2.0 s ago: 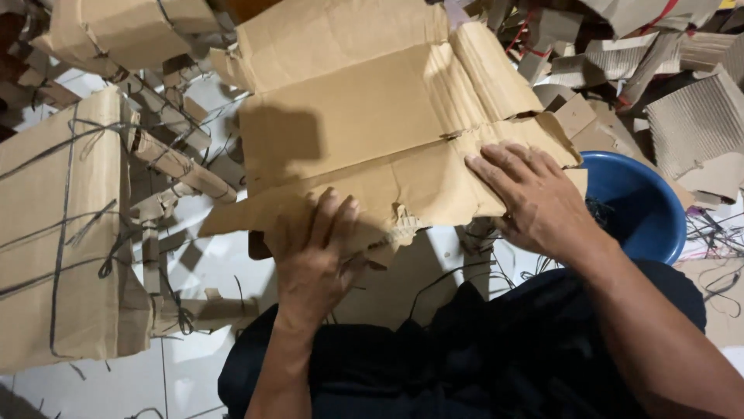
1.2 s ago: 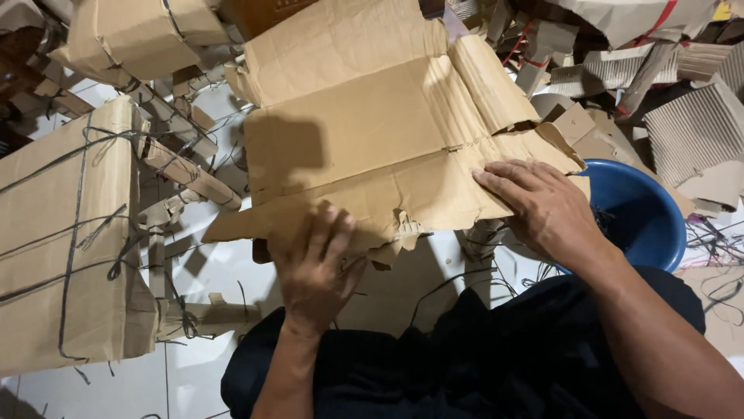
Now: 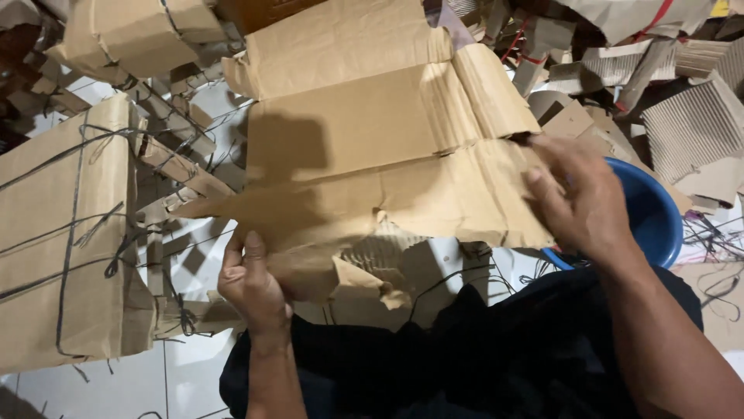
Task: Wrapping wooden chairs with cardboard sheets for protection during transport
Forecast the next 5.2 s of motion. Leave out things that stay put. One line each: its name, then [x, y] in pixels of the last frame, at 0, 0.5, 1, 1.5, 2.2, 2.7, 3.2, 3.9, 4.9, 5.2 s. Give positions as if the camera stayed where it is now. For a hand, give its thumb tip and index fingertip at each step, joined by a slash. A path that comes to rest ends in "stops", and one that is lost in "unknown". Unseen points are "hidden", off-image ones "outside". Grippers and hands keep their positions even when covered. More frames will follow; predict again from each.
torn flattened brown cardboard sheet: [366, 130] [378, 136] [364, 151] [356, 151] [357, 150] [362, 160] [362, 169] [319, 177] [372, 196] [371, 187]
left hand: [255, 238]/[251, 225] [266, 244]/[262, 227] [263, 270]/[252, 244] [263, 258]/[246, 223] [250, 250]/[252, 225] [252, 250]/[270, 232] [264, 245]/[281, 256] [277, 309]/[290, 293] outside [444, 355]/[421, 281]
right hand: [535, 180]/[535, 149] [545, 147]/[542, 140] [541, 127]/[552, 122] [548, 157]/[529, 130] [532, 242]/[477, 181] [563, 229]/[500, 191] [541, 211]/[517, 177] [540, 190]/[537, 204] [543, 193]/[539, 179] [542, 149]/[535, 123]

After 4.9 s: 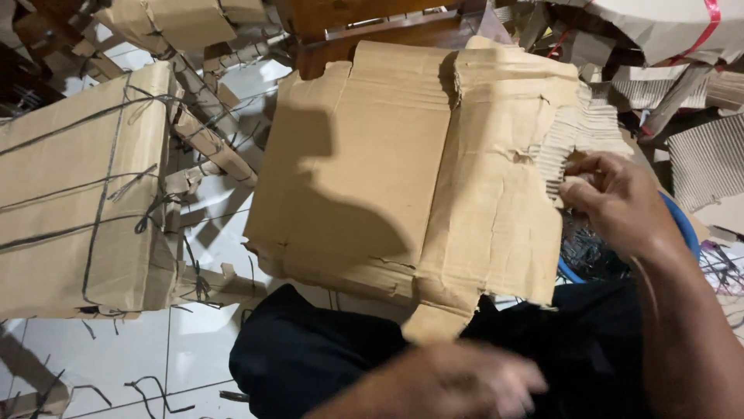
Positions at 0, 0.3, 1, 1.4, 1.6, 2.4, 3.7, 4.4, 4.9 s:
torn flattened brown cardboard sheet: [401, 175] [408, 158] [402, 145] [418, 134] [410, 136] [400, 138] [412, 150] [402, 147] [406, 158]
left hand: [502, 403]/[515, 403] [464, 312]/[452, 240] [466, 230]/[492, 198] [505, 222]/[520, 193] [504, 199]/[491, 155] [458, 169]/[442, 128] [326, 53]/[294, 2] [338, 40]/outside [397, 61]/[386, 32]
right hand: [566, 187]/[564, 176] [570, 147]/[567, 123] [493, 206]/[486, 157] [519, 175]/[518, 140] [513, 155]/[516, 106] [427, 63]/[429, 36] [526, 7]/outside [516, 8]/outside [435, 41]/[444, 21]

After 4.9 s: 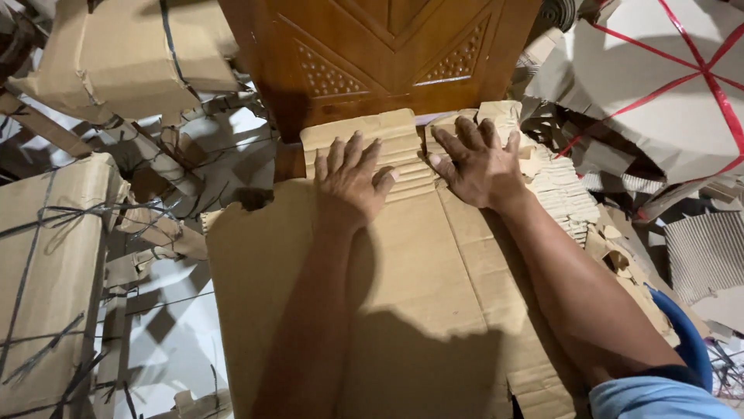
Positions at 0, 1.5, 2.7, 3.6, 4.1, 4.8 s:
left hand: [390, 176]/[377, 146] [391, 162]/[357, 143] [416, 167]/[402, 139] [414, 165]/[392, 135] [354, 248]/[312, 216] [277, 264]/[232, 255]
right hand: [431, 159]/[437, 134] [426, 156]/[434, 133] [421, 160]/[427, 136] [459, 145]/[493, 140] [487, 203]/[501, 168] [538, 220]/[562, 193]

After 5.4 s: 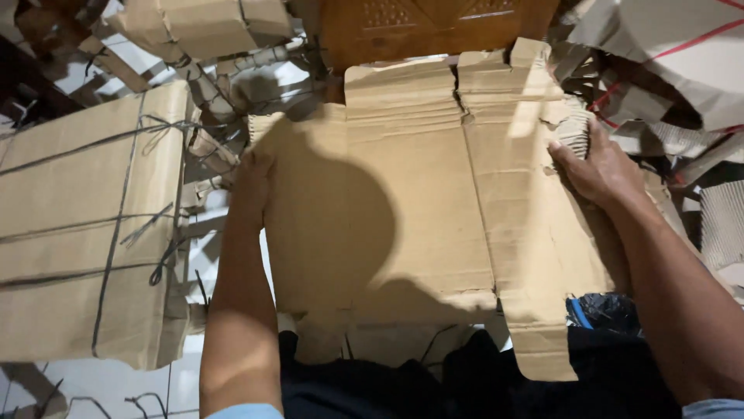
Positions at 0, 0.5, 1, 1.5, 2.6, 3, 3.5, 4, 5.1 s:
torn flattened brown cardboard sheet: [424, 196] [421, 193] [410, 187] [414, 193] [395, 179] [399, 175] [393, 175] [391, 163] [446, 207]
left hand: [264, 160]/[271, 161] [269, 186]/[267, 183] [248, 181]/[233, 182] [251, 179]/[236, 186] [259, 202]/[269, 209] [249, 190]/[268, 194] [227, 192]/[272, 196] [235, 190]/[225, 186] [294, 146]/[281, 100]
right hand: [556, 147]/[593, 119] [551, 147]/[591, 122] [545, 148]/[578, 126] [548, 147]/[577, 127] [517, 141]/[544, 120] [522, 138]/[549, 116] [535, 138]/[572, 109] [558, 118]/[572, 104] [535, 168]/[543, 160]

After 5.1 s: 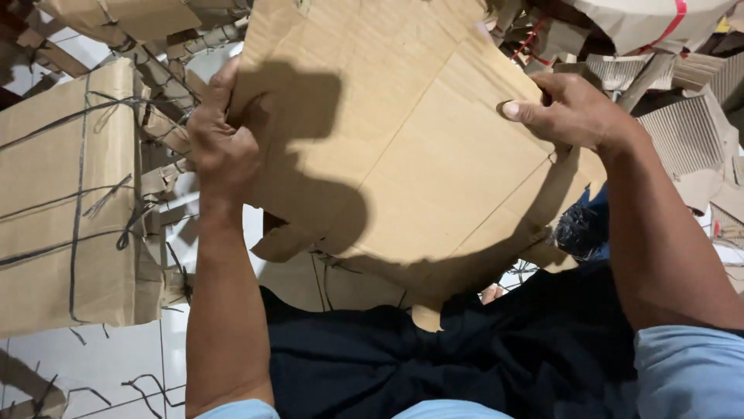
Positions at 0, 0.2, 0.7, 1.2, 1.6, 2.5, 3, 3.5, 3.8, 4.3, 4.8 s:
torn flattened brown cardboard sheet: [424, 157] [431, 150] [470, 97] [467, 97] [452, 89] [408, 121] [400, 125] [405, 130] [405, 113] [420, 59] [412, 129]
left hand: [264, 104]/[243, 52] [280, 96]/[246, 52] [309, 147]/[274, 129] [352, 184]/[332, 202] [360, 178]/[357, 181] [328, 181]/[308, 145] [294, 161]/[288, 151] [298, 169]/[291, 148] [325, 203]/[323, 142] [276, 137]/[277, 95] [341, 207]/[346, 185]
right hand: [510, 111]/[518, 104] [530, 106]/[538, 117] [646, 6]/[640, 32] [624, 8]/[619, 38] [626, 12]/[613, 28] [548, 128]/[530, 112] [536, 138]/[556, 83] [504, 195]/[491, 156] [543, 143]/[520, 101] [594, 54]/[595, 38] [543, 164]/[529, 130]

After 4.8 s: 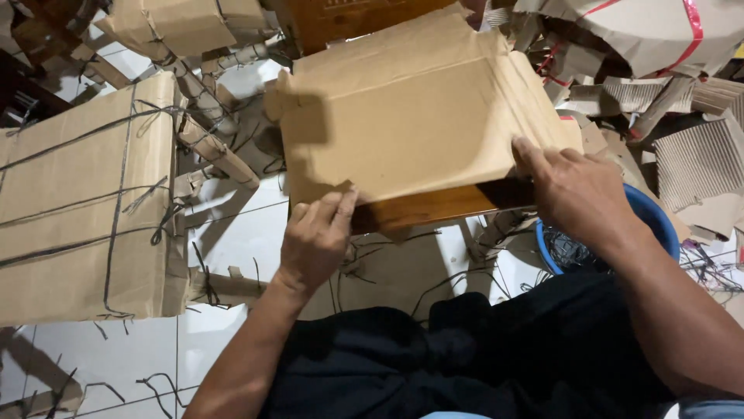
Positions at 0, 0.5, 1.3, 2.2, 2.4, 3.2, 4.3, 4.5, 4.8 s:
torn flattened brown cardboard sheet: [413, 134] [414, 157] [411, 162] [421, 173] [419, 174] [417, 170] [409, 159] [414, 158] [425, 145]
left hand: [344, 204]/[349, 184] [360, 232]/[382, 186] [335, 99]/[303, 74] [338, 110]/[319, 75] [326, 87]/[284, 67] [318, 73]/[290, 70] [354, 78]/[344, 49] [356, 72]/[344, 49] [353, 70]/[339, 43]
right hand: [535, 171]/[523, 139] [499, 217]/[472, 175] [489, 83]/[514, 63] [528, 124]/[502, 90] [521, 125]/[500, 97] [505, 113]/[498, 87] [448, 44]/[441, 20] [414, 146]/[400, 100] [427, 253]/[395, 178]

